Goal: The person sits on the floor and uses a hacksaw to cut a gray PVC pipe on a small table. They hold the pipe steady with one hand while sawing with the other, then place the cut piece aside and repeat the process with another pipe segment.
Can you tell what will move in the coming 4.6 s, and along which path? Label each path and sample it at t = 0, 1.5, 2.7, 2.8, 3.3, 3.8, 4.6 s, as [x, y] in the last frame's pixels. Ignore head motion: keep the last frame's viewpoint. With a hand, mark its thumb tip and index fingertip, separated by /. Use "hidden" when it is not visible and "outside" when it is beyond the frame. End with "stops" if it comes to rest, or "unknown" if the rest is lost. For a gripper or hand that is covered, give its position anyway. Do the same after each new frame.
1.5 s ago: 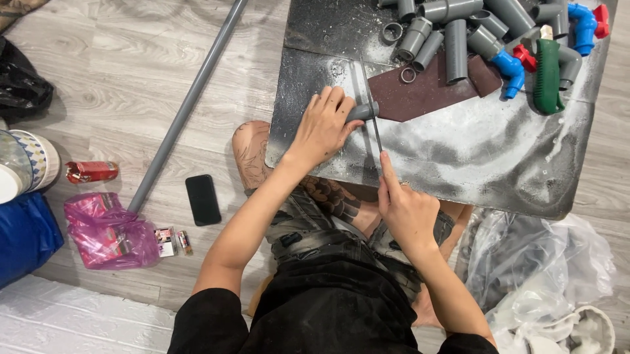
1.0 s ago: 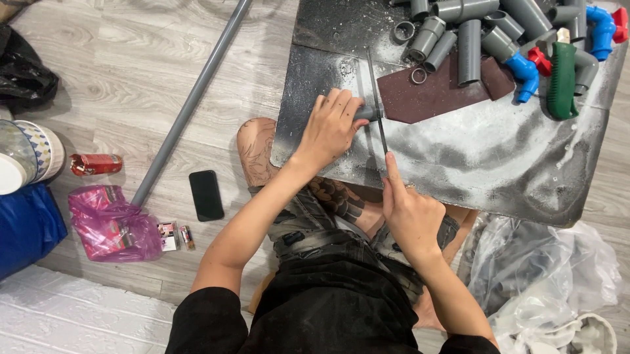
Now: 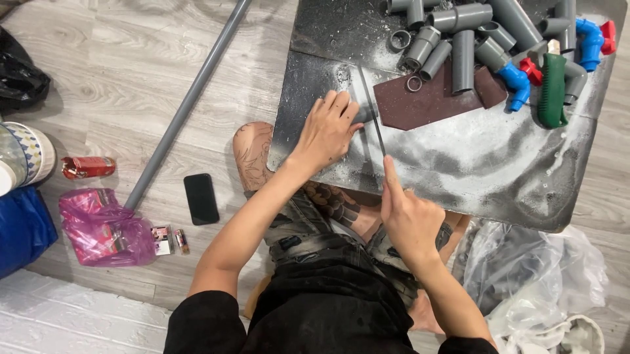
small black hacksaw: [378, 130] [377, 105] [377, 130] [377, 131] [368, 100] [378, 129] [380, 134]
right hand: [389, 182]/[388, 156] [390, 165]/[382, 137] [388, 183]/[380, 156] [390, 184]/[384, 159] [382, 152]/[376, 127] [387, 178]/[383, 152] [394, 191]/[387, 165]

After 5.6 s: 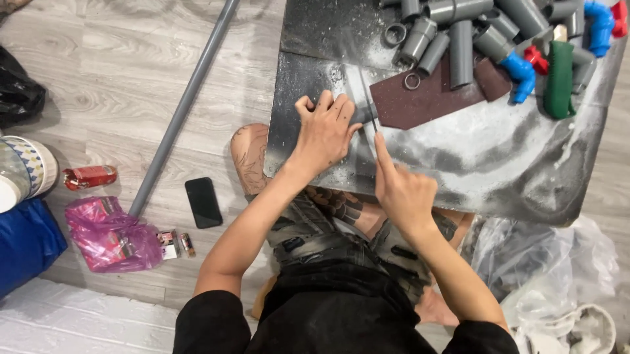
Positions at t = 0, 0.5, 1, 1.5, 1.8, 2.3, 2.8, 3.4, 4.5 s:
small black hacksaw: [368, 103] [376, 135] [370, 114] [369, 110] [373, 108] [387, 118] [544, 129] [556, 108] [446, 163]
short gray PVC pipe: [349, 118] [348, 118] [349, 119] [350, 123] [352, 120] [366, 131] [502, 132] stops
left hand: [363, 120]/[348, 115] [362, 120]/[347, 115] [363, 123]/[349, 116] [363, 125]/[348, 118] [366, 126]/[352, 117] [378, 144]/[362, 130] [395, 168]/[405, 127] [146, 101]/[140, 85] [288, 109]/[290, 95]
right hand: [384, 159]/[373, 134] [395, 190]/[383, 166] [387, 164]/[376, 141] [382, 161]/[372, 137] [389, 156]/[378, 132] [394, 167]/[395, 151] [506, 177]/[512, 170] [511, 171]/[513, 165] [443, 186]/[446, 176]

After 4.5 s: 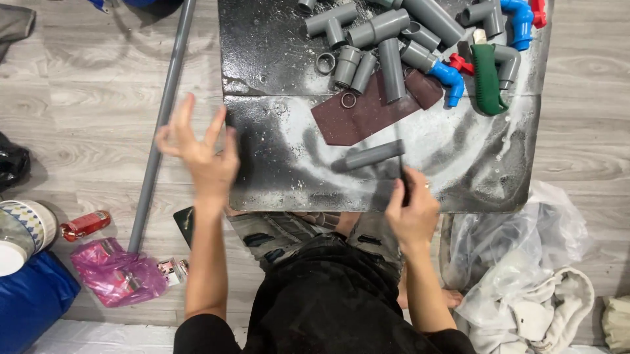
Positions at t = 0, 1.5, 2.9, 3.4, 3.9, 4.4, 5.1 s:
small black hacksaw: [399, 152] [328, 131] [329, 167] [332, 172] [328, 153] [322, 141] [326, 144]
short gray PVC pipe: [375, 154] [306, 153] [308, 151] [307, 148] [303, 147] [302, 143] [308, 148]
left hand: [233, 118]/[230, 105] [317, 155]/[309, 145] [318, 154]/[311, 142] [316, 150]/[306, 143] [315, 148]/[305, 146] [311, 144]/[302, 146] [316, 149]/[307, 147]
right hand: [398, 177]/[401, 166] [344, 187]/[338, 162] [352, 215]/[336, 189] [352, 221]/[339, 197] [352, 199]/[340, 178] [353, 182]/[339, 162] [353, 184]/[336, 167]

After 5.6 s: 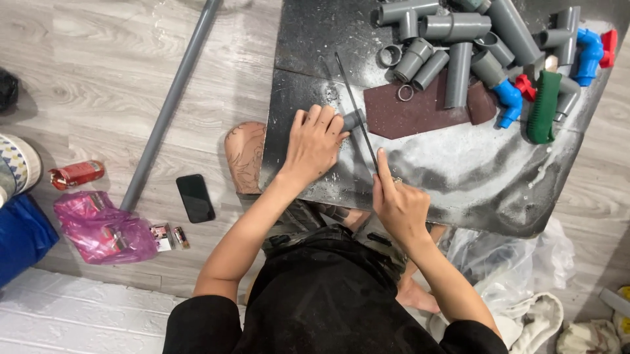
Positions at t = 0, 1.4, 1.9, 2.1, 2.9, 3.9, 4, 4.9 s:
small black hacksaw: [361, 124] [365, 134] [354, 111] [364, 131] [358, 125] [360, 134] [357, 122] [354, 107]
right hand: [382, 174]/[376, 149] [387, 186]/[376, 157] [375, 155]/[361, 127] [391, 185]/[376, 155] [383, 178]/[367, 151] [387, 189]/[370, 161] [381, 171]/[366, 145] [376, 160]/[364, 131]

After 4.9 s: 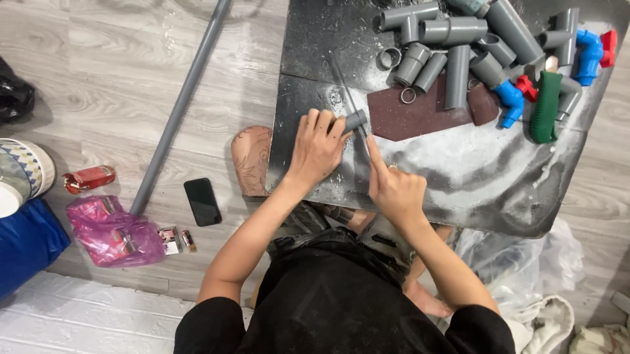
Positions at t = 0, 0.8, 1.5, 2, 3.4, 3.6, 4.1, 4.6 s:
small black hacksaw: [355, 111] [361, 119] [372, 115] [369, 132] [359, 113] [369, 139] [362, 119] [359, 111]
right hand: [377, 161]/[366, 134] [377, 170]/[371, 147] [383, 167]/[382, 142] [384, 183]/[378, 159] [381, 161]/[366, 137] [389, 190]/[375, 168] [382, 165]/[369, 143] [379, 161]/[365, 137]

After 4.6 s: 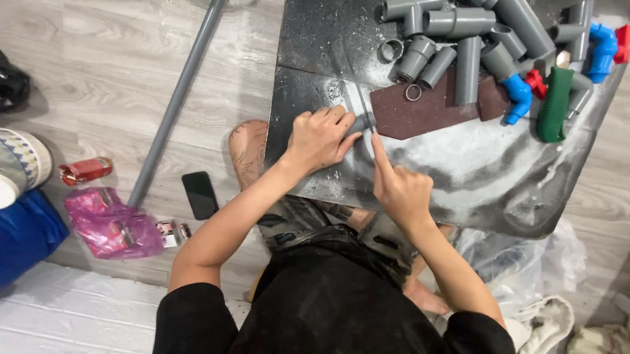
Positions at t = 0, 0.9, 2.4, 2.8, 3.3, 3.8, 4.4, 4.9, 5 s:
small black hacksaw: [364, 105] [372, 136] [359, 106] [360, 107] [361, 111] [372, 133] [360, 115] [362, 117] [360, 121]
right hand: [383, 158]/[369, 133] [396, 192]/[380, 167] [378, 151]/[361, 129] [379, 152]/[363, 131] [381, 161]/[390, 144] [388, 184]/[395, 198] [381, 165]/[391, 178] [381, 170]/[392, 183] [377, 175]/[387, 185]

